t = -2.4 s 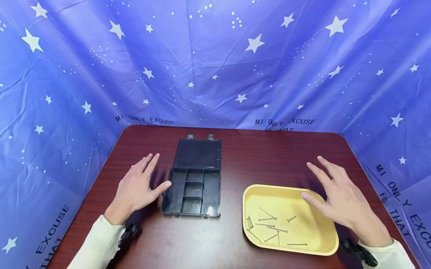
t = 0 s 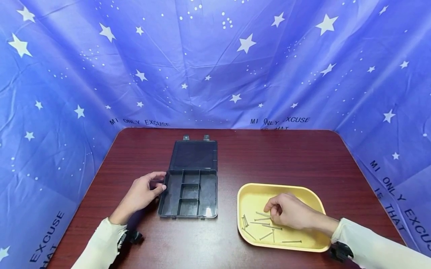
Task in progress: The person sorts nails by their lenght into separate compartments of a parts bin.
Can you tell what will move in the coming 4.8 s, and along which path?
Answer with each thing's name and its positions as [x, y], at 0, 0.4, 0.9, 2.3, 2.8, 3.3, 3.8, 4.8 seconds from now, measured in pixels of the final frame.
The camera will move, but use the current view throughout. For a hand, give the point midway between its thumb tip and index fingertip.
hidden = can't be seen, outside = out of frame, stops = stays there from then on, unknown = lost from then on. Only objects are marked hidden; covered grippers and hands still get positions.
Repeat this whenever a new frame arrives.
long silver nail: [263, 214] [265, 213] [269, 197] [236, 144] [231, 144] [194, 158] [178, 176] [173, 187]
right hand: [275, 215] [278, 216] [278, 201] [238, 152] [232, 153] [196, 166] [179, 182] [200, 174]

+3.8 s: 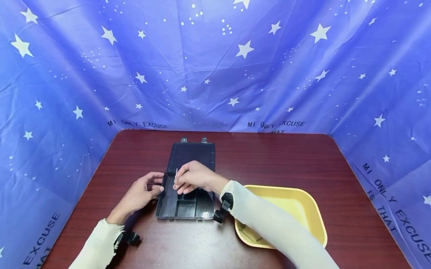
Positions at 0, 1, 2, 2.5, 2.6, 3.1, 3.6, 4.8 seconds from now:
long silver nail: [176, 177] [170, 188] stops
long silver nail: [260, 219] [260, 219] [260, 219] [260, 219] [260, 219] [259, 219] [258, 220] [260, 208]
right hand: [177, 183] [198, 175] [262, 212] [267, 223] [267, 223] [270, 221] [271, 223] [272, 214]

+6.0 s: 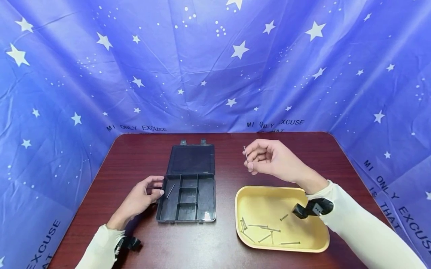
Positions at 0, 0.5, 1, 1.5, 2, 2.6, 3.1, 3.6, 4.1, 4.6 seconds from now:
long silver nail: [246, 155] [236, 145] [235, 145] [221, 150] [184, 166] [169, 185] [172, 196] stops
right hand: [250, 162] [239, 153] [237, 152] [222, 159] [185, 173] [170, 191] [175, 191] [192, 176] [222, 173] [249, 187]

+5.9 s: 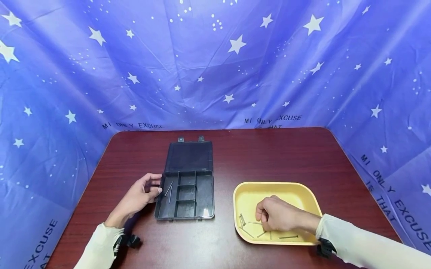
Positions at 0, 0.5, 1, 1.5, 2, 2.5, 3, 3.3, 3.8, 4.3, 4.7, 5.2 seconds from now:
long silver nail: [255, 223] [257, 220] [258, 209] [259, 186] [260, 161] [254, 142] [240, 134] [237, 136] [203, 148] [173, 170] [169, 180] [166, 187]
right hand: [268, 224] [267, 225] [267, 216] [268, 194] [266, 170] [257, 150] [243, 142] [239, 143] [205, 157] [175, 177] [170, 185] [175, 181]

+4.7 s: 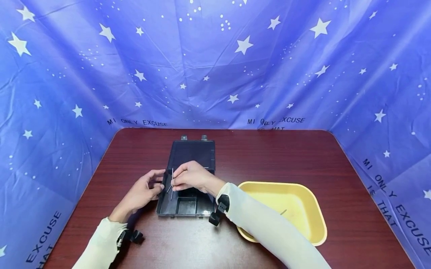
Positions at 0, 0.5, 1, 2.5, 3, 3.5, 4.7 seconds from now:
long silver nail: [270, 224] [270, 224] [270, 224] [270, 224] [270, 224] [270, 224] [271, 211]
right hand: [174, 182] [179, 179] [197, 169] [265, 196] [272, 219] [278, 225] [281, 218]

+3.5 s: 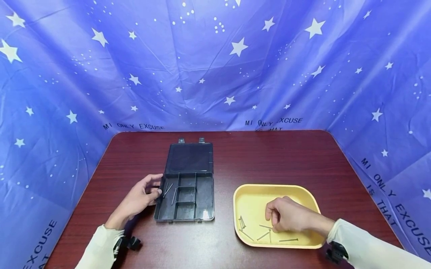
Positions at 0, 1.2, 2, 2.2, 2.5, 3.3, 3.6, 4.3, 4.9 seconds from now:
long silver nail: [269, 227] [269, 214] [265, 175] [264, 166] [261, 149] [260, 137] [242, 142] [183, 166] [165, 185]
right hand: [277, 227] [280, 220] [273, 185] [270, 174] [265, 156] [261, 145] [244, 148] [185, 171] [167, 190]

